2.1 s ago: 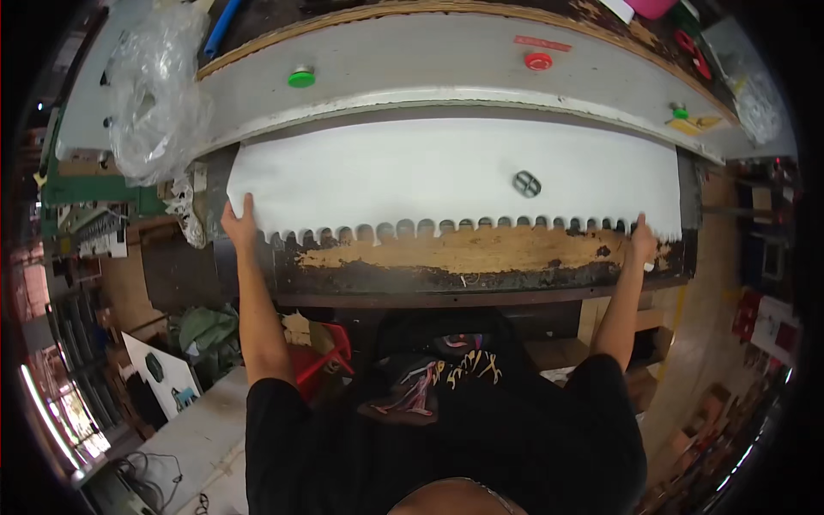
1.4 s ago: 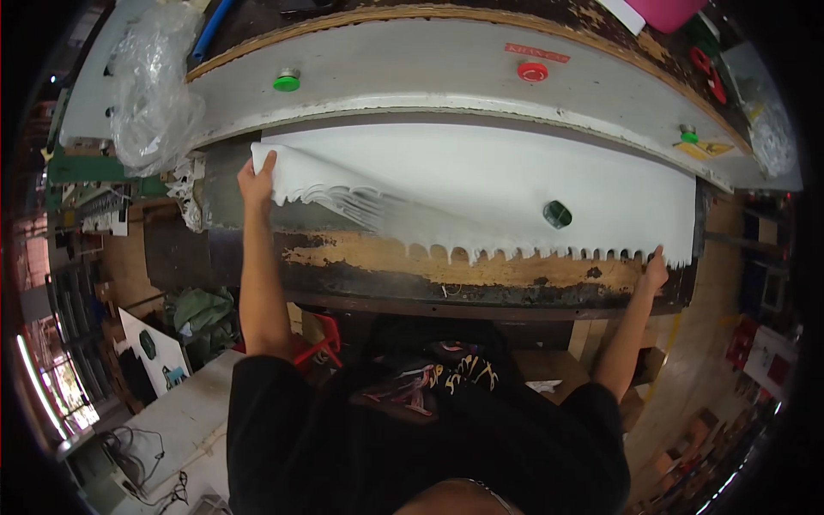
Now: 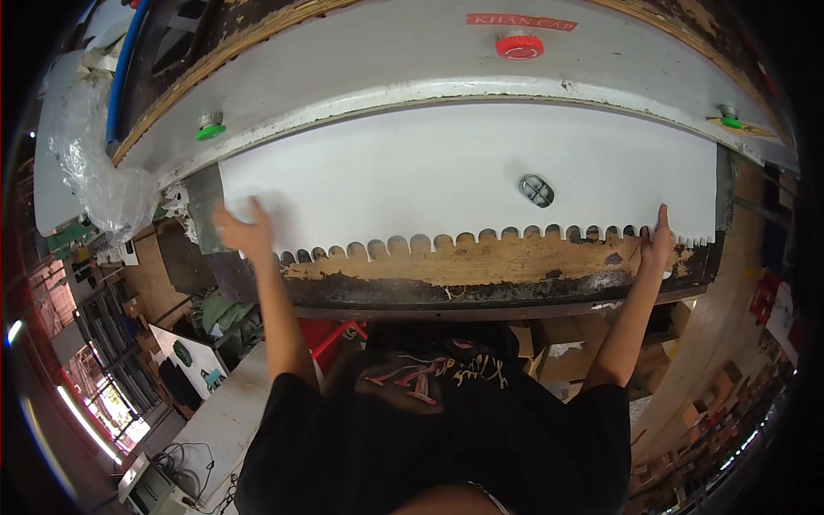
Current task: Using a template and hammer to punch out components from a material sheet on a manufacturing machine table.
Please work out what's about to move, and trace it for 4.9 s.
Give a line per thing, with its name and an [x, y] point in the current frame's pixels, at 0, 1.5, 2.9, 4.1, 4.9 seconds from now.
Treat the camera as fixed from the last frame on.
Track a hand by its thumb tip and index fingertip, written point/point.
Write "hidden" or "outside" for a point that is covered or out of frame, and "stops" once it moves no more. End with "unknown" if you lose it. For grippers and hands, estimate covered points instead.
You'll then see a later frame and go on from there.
white material sheet with scalloped edge: [463, 174] [489, 152] [443, 153] [480, 152] [481, 144]
left hand: [254, 200]/[220, 199] [354, 197]/[383, 162] [250, 201]/[235, 198] [308, 221]/[300, 224] [303, 225]/[299, 226]
right hand: [663, 205]/[659, 210] [657, 191]/[658, 211] [537, 202]/[575, 168] [656, 220]/[652, 229] [662, 177]/[672, 211]

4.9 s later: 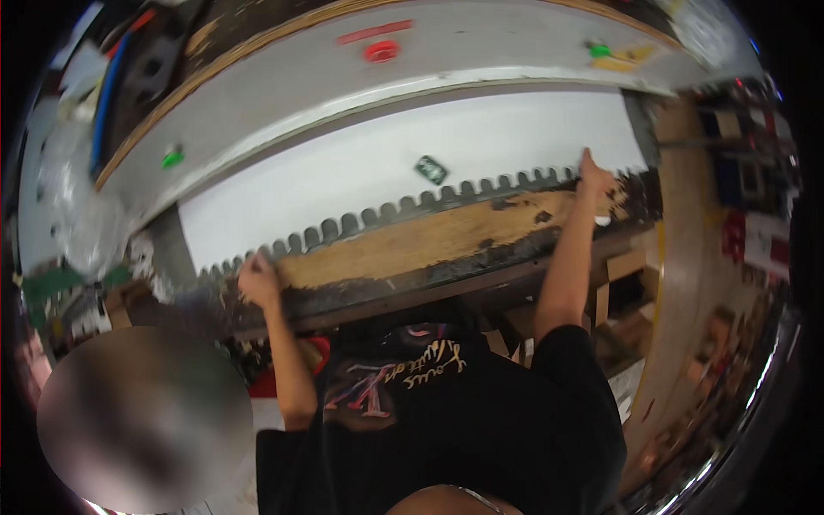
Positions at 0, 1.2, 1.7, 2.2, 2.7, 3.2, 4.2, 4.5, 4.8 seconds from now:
white material sheet with scalloped edge: [406, 154] [436, 145] [403, 159] [399, 153] [379, 159] [316, 180] stops
small green oval cutting die: [430, 169] [430, 169] [430, 169] [430, 169] [430, 169] [377, 185] [201, 251] stops
left hand: [260, 251]/[256, 254] [262, 244]/[257, 249] [266, 245]/[263, 250] [271, 242]/[269, 246] [276, 246]/[273, 252] [246, 280]/[245, 284] unknown
right hand: [585, 147]/[605, 177] [601, 154]/[625, 161] [595, 158]/[615, 158] [601, 161]/[616, 159] [591, 147]/[612, 140] [384, 182]/[393, 155] [233, 250]/[222, 226] stops

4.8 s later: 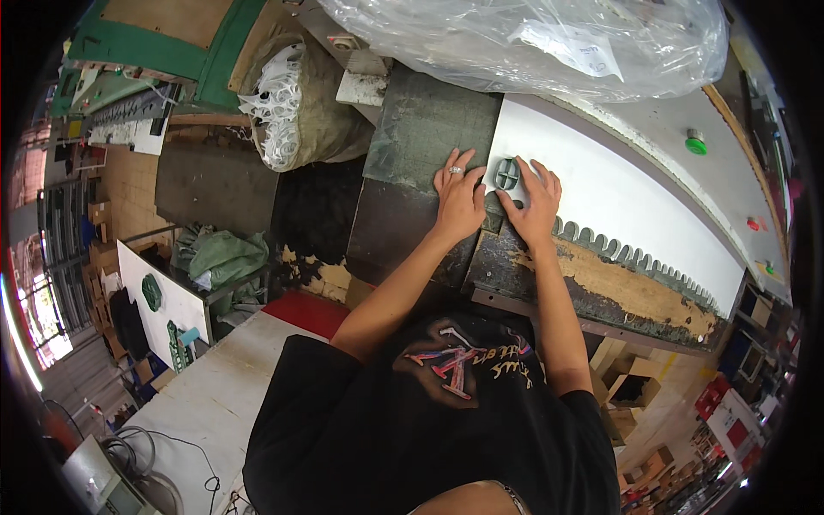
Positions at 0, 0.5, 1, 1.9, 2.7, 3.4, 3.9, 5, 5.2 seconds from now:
white material sheet with scalloped edge: [637, 212] [637, 212] [637, 212] [637, 212] [657, 236] [666, 246] stops
small green oval cutting die: [507, 174] [505, 172] [505, 170] [504, 166] [520, 145] stops
worn sliding press table: [575, 268] [575, 268] [575, 268] [575, 268] [588, 245] [604, 256] stops
left hand: [479, 188]/[482, 170] [489, 190]/[487, 170] [496, 195]/[492, 170] [486, 202]/[479, 166] [495, 274]/[497, 254] [494, 264]/[496, 246] [495, 262]/[497, 242] [496, 258]/[499, 241] [494, 265]/[498, 246]
right hand: [500, 191]/[517, 158] [504, 190]/[521, 158] [510, 190]/[528, 158] [501, 190]/[530, 147] [606, 212]/[605, 229] [743, 256]/[745, 265] [649, 171]/[659, 200] [519, 268]/[532, 254] [518, 274]/[531, 261]

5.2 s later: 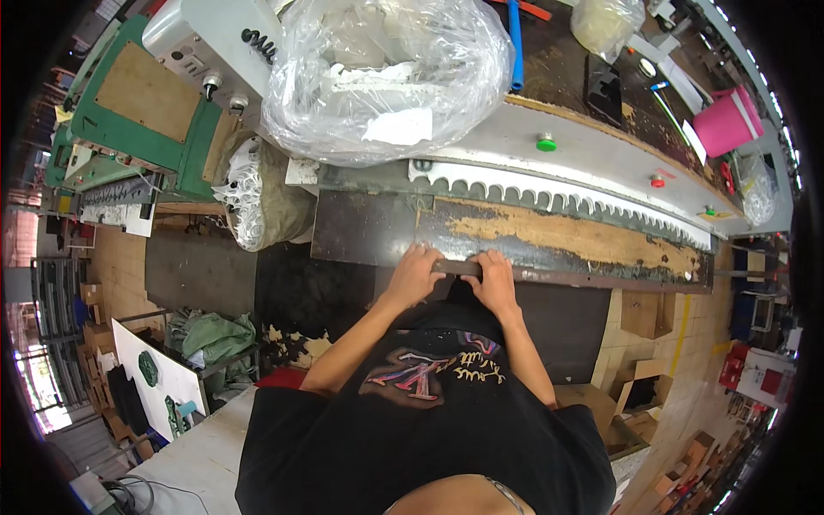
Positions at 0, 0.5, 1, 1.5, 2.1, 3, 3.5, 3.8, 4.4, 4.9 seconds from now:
small green oval cutting die: [422, 165] [425, 191] [407, 208] [432, 208] [435, 214] [418, 224] [362, 195] [410, 208] [441, 189] [441, 189]
worn sliding press table: [530, 232] [533, 261] stops
stack of white oval cutouts: hidden hidden hidden [446, 217] [452, 223] [461, 224] [447, 116] outside hidden hidden
left hand: [442, 275]/[439, 257] [434, 201]/[418, 188] [411, 226]/[396, 212] [432, 219]/[427, 208] [438, 234]/[439, 226] [441, 250]/[433, 242] [393, 207]/[390, 211] [426, 223]/[419, 226] [452, 217]/[447, 194] [445, 235]/[432, 202]
right hand: [466, 279]/[474, 263] [450, 205]/[456, 202] [450, 214]/[458, 212] [445, 222]/[446, 201] [445, 232]/[445, 211] [448, 235]/[444, 215] [433, 112]/[438, 97] [385, 13]/outside [460, 217]/[457, 179] [447, 221]/[450, 188]

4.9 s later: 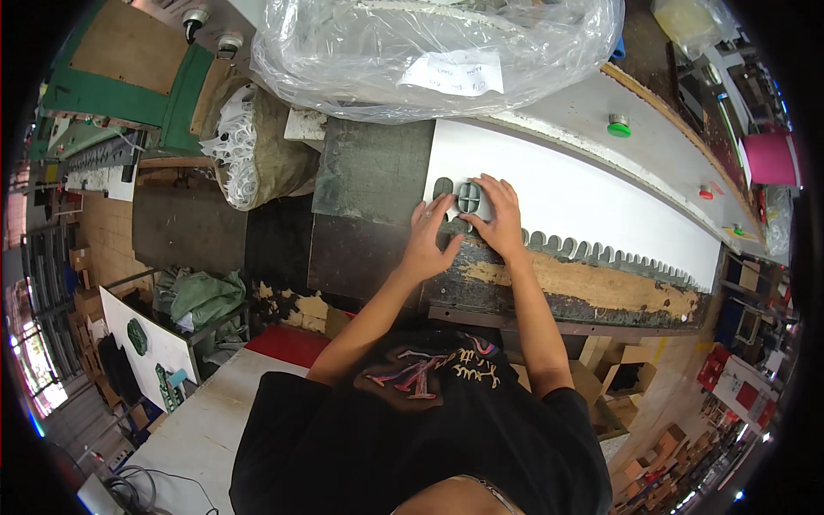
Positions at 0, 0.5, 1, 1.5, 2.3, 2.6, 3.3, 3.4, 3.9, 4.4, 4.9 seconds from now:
small green oval cutting die: [469, 197] [466, 195] [466, 194] [475, 171] [475, 171] [475, 171] [475, 184] [468, 185] [510, 242] [506, 256] [491, 251]
worn sliding press table: [551, 278] [551, 278] [551, 278] [547, 263] [556, 247] [559, 248] [553, 284] stops
stack of white oval cutouts: hidden hidden hidden hidden hidden hidden hidden hidden [502, 243] [490, 251] [464, 236]
left hand: [459, 235]/[450, 195] [457, 232]/[447, 194] [458, 230]/[451, 194] [457, 291]/[458, 268] [460, 276]/[462, 255] [456, 269]/[465, 249] [440, 209]/[443, 176] [435, 217]/[440, 184] [457, 209]/[453, 195] [459, 210]/[455, 207] [461, 229]/[473, 226]
right hand: [464, 216]/[473, 179] [464, 217]/[474, 180] [467, 214]/[476, 179] [507, 185]/[515, 173] [483, 281]/[495, 265] [486, 276]/[496, 259] [460, 181]/[479, 168] [453, 182]/[471, 173] [528, 234]/[515, 219] [514, 243]/[492, 237] [466, 248]/[467, 240]

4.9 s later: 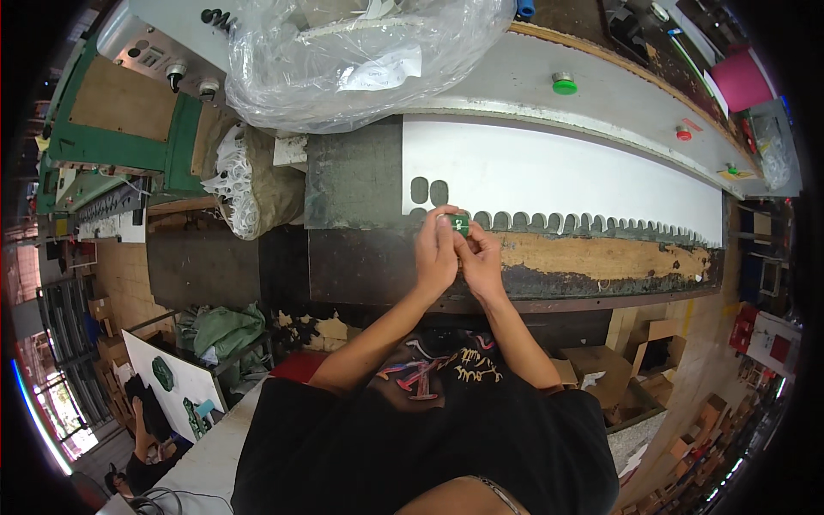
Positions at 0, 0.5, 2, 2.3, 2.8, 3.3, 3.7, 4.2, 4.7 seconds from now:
white material sheet with scalloped edge: [577, 178] [577, 178] [577, 178] [577, 178] [577, 178] [577, 178] [577, 178] [585, 159] [585, 152]
small green oval cutting die: [458, 224] [451, 238] [454, 213] [474, 185] [463, 186] [458, 188] [457, 185] [459, 139] [459, 139]
worn sliding press table: [534, 256] [534, 256] [534, 256] [534, 256] [534, 256] [534, 256] [534, 256] [540, 223] [541, 206]
stack of white oval cutouts: [445, 224] [435, 235] [398, 185] [271, 2] hidden hidden hidden hidden hidden
left hand: [440, 216]/[453, 213] [442, 222]/[454, 223] [416, 165]/[419, 159] outside [451, 201]/[445, 174] [463, 239]/[452, 200] [462, 234]/[452, 196] [459, 235]/[454, 208] [464, 250]/[461, 231]
right hand: [450, 235]/[450, 228] [449, 246]/[450, 229] [457, 222]/[439, 195] [453, 186]/[474, 178] [464, 205]/[468, 169] [465, 212]/[467, 176] [467, 207]/[468, 170] [482, 161]/[490, 143] [500, 182]/[511, 191]

